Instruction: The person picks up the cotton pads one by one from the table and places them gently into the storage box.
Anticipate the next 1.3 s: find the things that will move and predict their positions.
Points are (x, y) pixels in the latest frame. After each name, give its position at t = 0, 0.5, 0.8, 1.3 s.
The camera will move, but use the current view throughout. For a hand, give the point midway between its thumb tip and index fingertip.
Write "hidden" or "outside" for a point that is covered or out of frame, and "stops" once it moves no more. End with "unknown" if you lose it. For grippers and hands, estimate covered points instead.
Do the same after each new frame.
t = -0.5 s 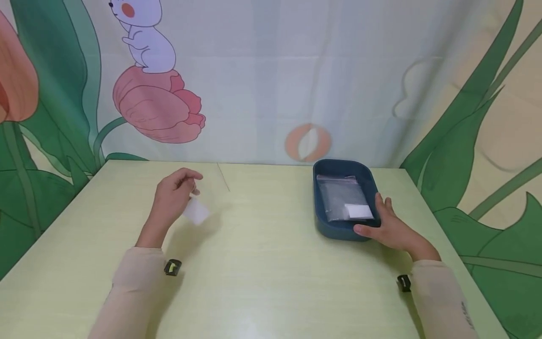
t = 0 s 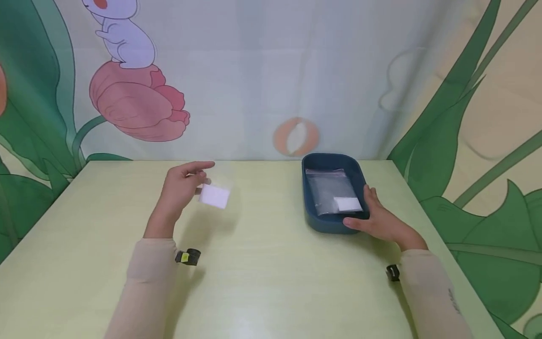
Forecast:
white cotton pad in clear plastic bag: (216, 191) (215, 165) (230, 165) hidden
left hand: (215, 169) (214, 149) (224, 154) unknown

